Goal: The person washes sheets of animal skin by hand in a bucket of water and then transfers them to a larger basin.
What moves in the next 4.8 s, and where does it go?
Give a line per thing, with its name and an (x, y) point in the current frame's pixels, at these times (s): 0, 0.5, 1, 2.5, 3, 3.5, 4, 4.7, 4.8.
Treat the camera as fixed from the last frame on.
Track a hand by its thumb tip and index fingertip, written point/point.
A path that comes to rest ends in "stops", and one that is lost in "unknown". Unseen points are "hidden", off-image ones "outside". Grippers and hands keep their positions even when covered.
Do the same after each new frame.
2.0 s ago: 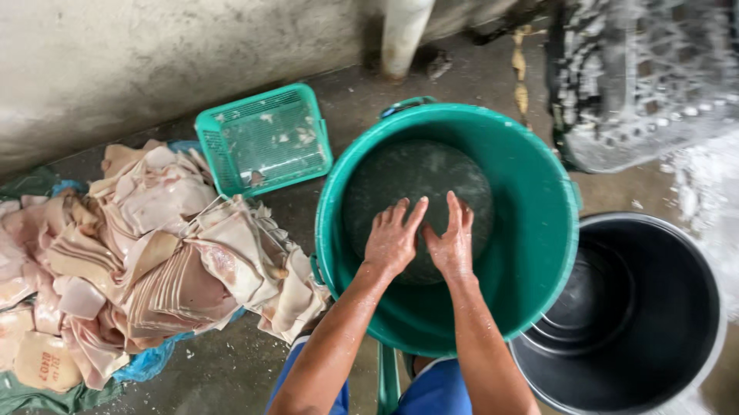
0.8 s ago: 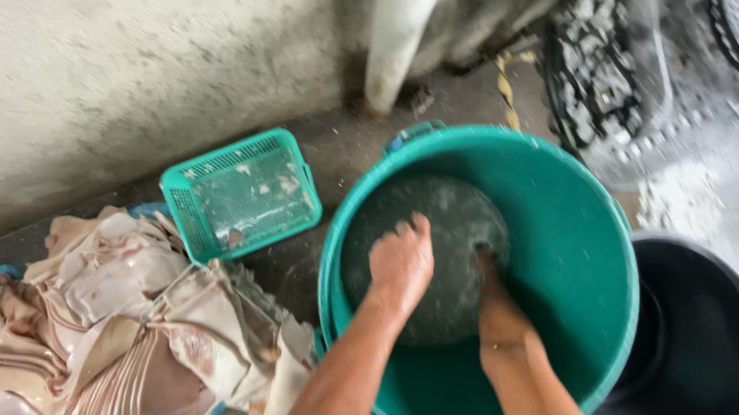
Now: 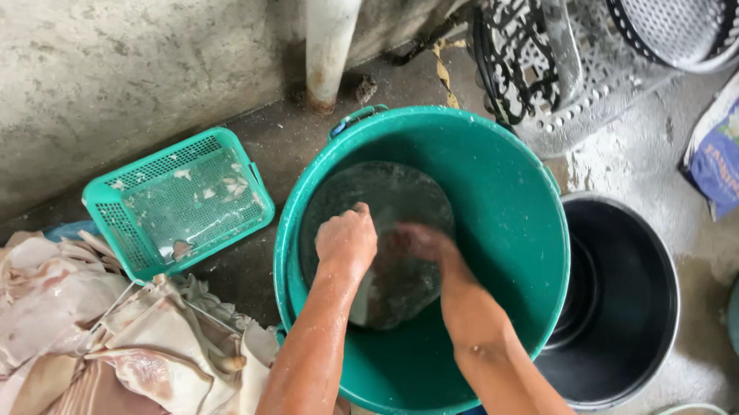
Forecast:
stamped bunch of pale animal skin sheets: hidden hidden (375, 246) hidden (380, 248) (375, 241) (378, 270) (376, 249) (373, 246)
left hand: (359, 225)/(356, 216) (354, 221)/(348, 200) (366, 218)/(331, 200) (387, 244)/(373, 242) (344, 225)/(331, 235) (349, 197)/(361, 204) (353, 252)/(342, 257) (353, 238)/(346, 241) (357, 231)/(350, 234)
right hand: (398, 229)/(393, 231) (378, 253)/(381, 251) (383, 255)/(378, 257) (384, 253)/(394, 242) (416, 246)/(428, 230) (401, 227)/(384, 220) (380, 262)/(379, 257) (374, 286)/(372, 269) (372, 276)/(371, 253)

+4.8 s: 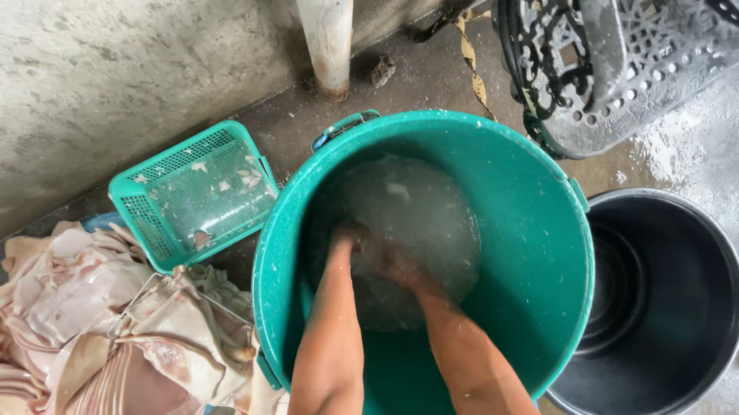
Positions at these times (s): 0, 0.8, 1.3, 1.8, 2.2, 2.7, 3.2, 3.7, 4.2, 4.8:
stamped bunch of pale animal skin sheets: (381, 244) (389, 226) (392, 225) (393, 252) (390, 255) (389, 257) (388, 259) (387, 261) (388, 308) (398, 281)
left hand: (364, 229)/(358, 230) (387, 233)/(375, 230) (389, 216)/(378, 211) (388, 240)/(375, 238) (384, 239)/(371, 237) (380, 239)/(368, 238) (385, 250)/(374, 250) (384, 251)/(375, 253) (385, 287)/(369, 261) (375, 263)/(355, 260)
right hand: (378, 278)/(379, 252) (389, 241)/(394, 227) (395, 226)/(400, 217) (398, 255)/(404, 248) (396, 255)/(403, 248) (391, 258)/(398, 251) (391, 259)/(398, 251) (382, 267)/(389, 258) (394, 313)/(396, 301) (422, 266)/(432, 260)

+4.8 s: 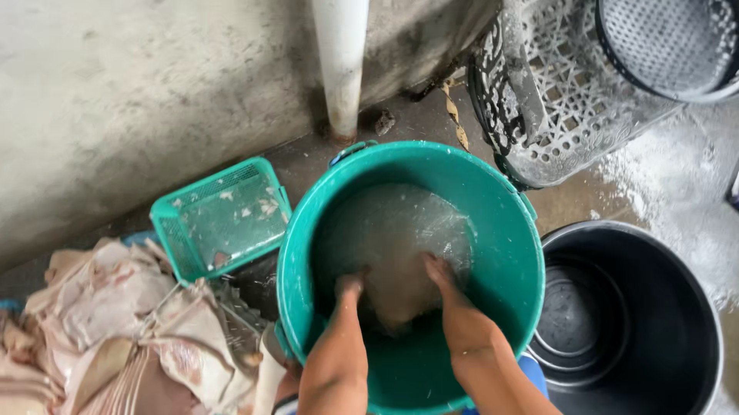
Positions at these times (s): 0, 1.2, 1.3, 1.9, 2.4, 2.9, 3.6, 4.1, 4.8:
stamped bunch of pale animal skin sheets: (395, 280) (415, 306) (409, 311) (382, 334) (391, 322) (372, 348) (364, 308) (375, 331) (356, 227)
left hand: (376, 262)/(359, 263) (363, 277)/(371, 263) (357, 276)/(370, 264) (329, 273)/(367, 252) (327, 273)/(365, 249) (309, 301)/(340, 263) (299, 297)/(334, 262) (321, 284)/(357, 256) (338, 249)/(356, 236)
right hand: (416, 267)/(424, 265) (512, 322)/(492, 273) (500, 333)/(476, 285) (422, 378)/(433, 319) (437, 326)/(451, 283) (413, 360)/(417, 344) (377, 297)/(378, 279) (395, 277)/(366, 258) (368, 303)/(369, 272)

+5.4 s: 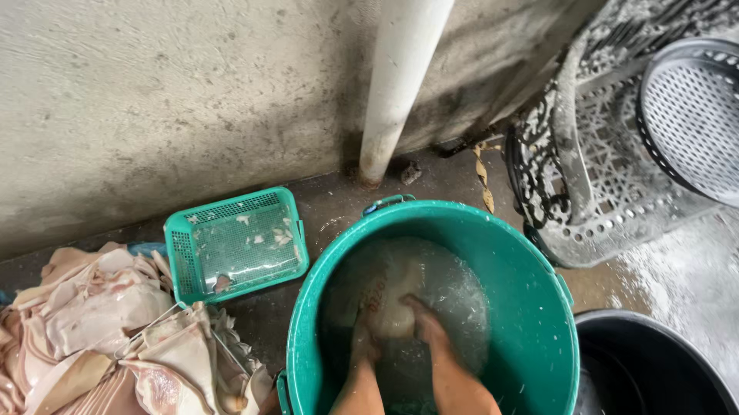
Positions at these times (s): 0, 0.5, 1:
stamped bunch of pale animal skin sheets: (390, 297) (414, 292) (410, 344)
left hand: (376, 297)/(376, 296) (384, 300)/(401, 292) (359, 312)/(384, 293)
right hand: (402, 299)/(398, 301) (426, 354)/(437, 311) outside

